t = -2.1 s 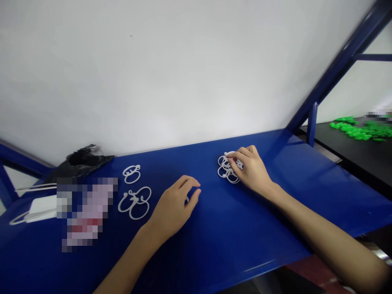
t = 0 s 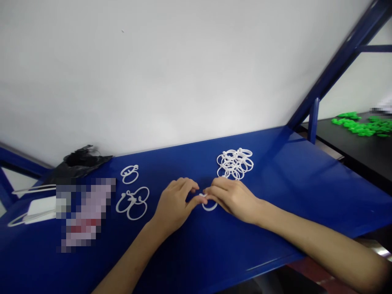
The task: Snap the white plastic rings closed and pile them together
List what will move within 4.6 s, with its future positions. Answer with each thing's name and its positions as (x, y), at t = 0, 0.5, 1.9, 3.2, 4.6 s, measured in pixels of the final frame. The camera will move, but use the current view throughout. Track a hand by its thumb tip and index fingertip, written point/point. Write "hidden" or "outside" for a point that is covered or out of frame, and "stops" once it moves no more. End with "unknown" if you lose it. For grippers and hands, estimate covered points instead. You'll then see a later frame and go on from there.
white plastic ring: (209, 203) (240, 156) hidden hidden hidden
white plastic ring: (141, 194) hidden (202, 192) (211, 194) (236, 156)
white plastic ring: (137, 210) (136, 208) (198, 195) (199, 196) (202, 193)
left hand: (203, 194)/(196, 191) (179, 183)/(171, 176) (203, 199)/(202, 184) (212, 203)/(201, 188) (207, 200)/(203, 187)
right hand: (208, 197)/(207, 196) (243, 152)/(239, 151) (207, 197)/(204, 189) (205, 195)/(208, 199) (234, 152)/(232, 150)

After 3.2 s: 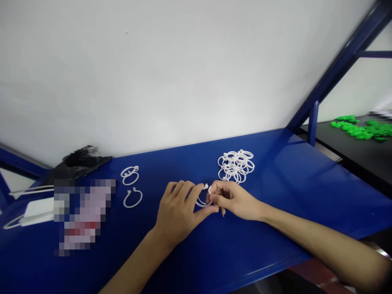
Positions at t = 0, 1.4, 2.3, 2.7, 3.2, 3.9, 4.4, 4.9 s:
white plastic ring: (213, 195) (239, 157) hidden hidden hidden hidden hidden hidden
white plastic ring: (203, 197) (205, 194) (209, 197) (212, 207) (215, 207) (214, 203) (244, 156) hidden
white plastic ring: (129, 171) (129, 171) (129, 171) (129, 171) (129, 171) (129, 171) (130, 171) (186, 180)
left hand: (215, 204)/(203, 189) (208, 201)/(204, 188) (218, 205)/(206, 192) (205, 194)/(204, 193) (211, 200)/(203, 206) (209, 197)/(203, 198) (151, 173)/(141, 167) (188, 186)/(191, 184)
right hand: (207, 196)/(211, 200) (236, 153)/(234, 151) (210, 194)/(210, 193) (211, 198)/(209, 199) (212, 197)/(211, 202) (213, 197)/(210, 197) (238, 152)/(236, 151) (233, 156)/(232, 153)

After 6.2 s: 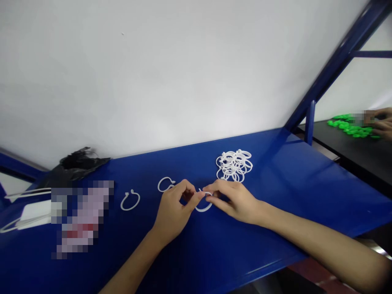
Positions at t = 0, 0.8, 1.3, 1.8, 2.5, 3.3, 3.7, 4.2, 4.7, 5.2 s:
white plastic ring: (203, 202) (209, 215) (210, 218) (209, 211) (251, 155) hidden hidden hidden hidden hidden
white plastic ring: hidden hidden hidden hidden hidden (212, 168) (212, 168) (209, 169) (205, 171) (202, 171)
pile of white plastic rings: (233, 165) (233, 165) (233, 165) (233, 165) (233, 165) (236, 170) (234, 167) (233, 169) (231, 170) (230, 173)
left hand: (202, 189)/(194, 199) (205, 202)/(203, 212) (208, 203)/(204, 214) (208, 202)/(201, 205) (175, 184)/(174, 178) (177, 187)/(181, 181) (180, 187)/(183, 181) stops
right hand: (209, 200)/(205, 193) (210, 206)/(207, 212) (212, 209)/(208, 215) (207, 204)/(206, 206) (248, 152)/(246, 154) (240, 156)/(241, 156) (219, 170)/(222, 152) (216, 174)/(223, 151) (214, 178)/(218, 155) (213, 184)/(215, 159)

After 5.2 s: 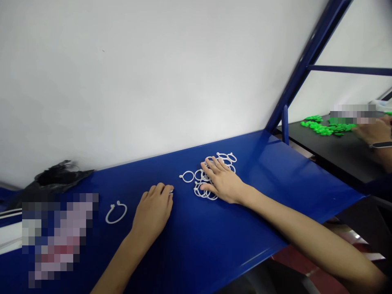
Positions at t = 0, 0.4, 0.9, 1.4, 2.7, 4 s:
white plastic ring: hidden hidden (192, 200) (190, 201) (198, 220) (225, 161)
white plastic ring: (116, 213) (116, 213) (116, 213) (116, 213) (116, 213) (167, 188)
left hand: (169, 194)/(172, 188) (170, 193)/(172, 190) (188, 201)/(187, 199) (190, 204)/(185, 202) (191, 208)/(191, 214) (186, 199)/(188, 192)
right hand: (200, 187)/(202, 163) (202, 181)/(210, 160) (190, 212)/(188, 196) (194, 204)/(189, 199) (196, 212)/(190, 212) (223, 163)/(224, 161)

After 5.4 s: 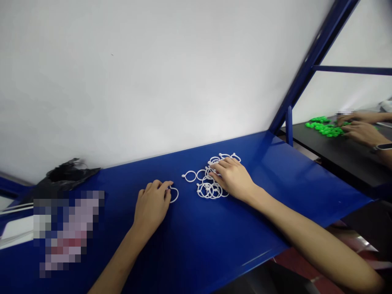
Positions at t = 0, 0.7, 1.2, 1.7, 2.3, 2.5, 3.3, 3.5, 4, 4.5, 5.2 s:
white plastic ring: (172, 194) (188, 196) (196, 199) (197, 201) (197, 202) (198, 202) (198, 205) (199, 207) (199, 214) (202, 199) hidden
left hand: (168, 188)/(173, 183) (182, 190)/(183, 187) (190, 197)/(191, 193) (190, 199)/(189, 197) (190, 199)/(190, 198) (190, 199)/(189, 200) (194, 202)/(191, 198) (195, 204)/(191, 203) (193, 205)/(190, 211) (193, 198)/(191, 193) (193, 197)/(192, 182)
right hand: (210, 173)/(212, 169) (201, 189)/(201, 179) (198, 198)/(196, 195) (198, 198)/(195, 196) (198, 199)/(194, 196) (198, 199)/(194, 197) (198, 199)/(195, 198) (198, 202)/(195, 201) (196, 208)/(196, 209) (200, 193)/(196, 189) (222, 164)/(225, 167)

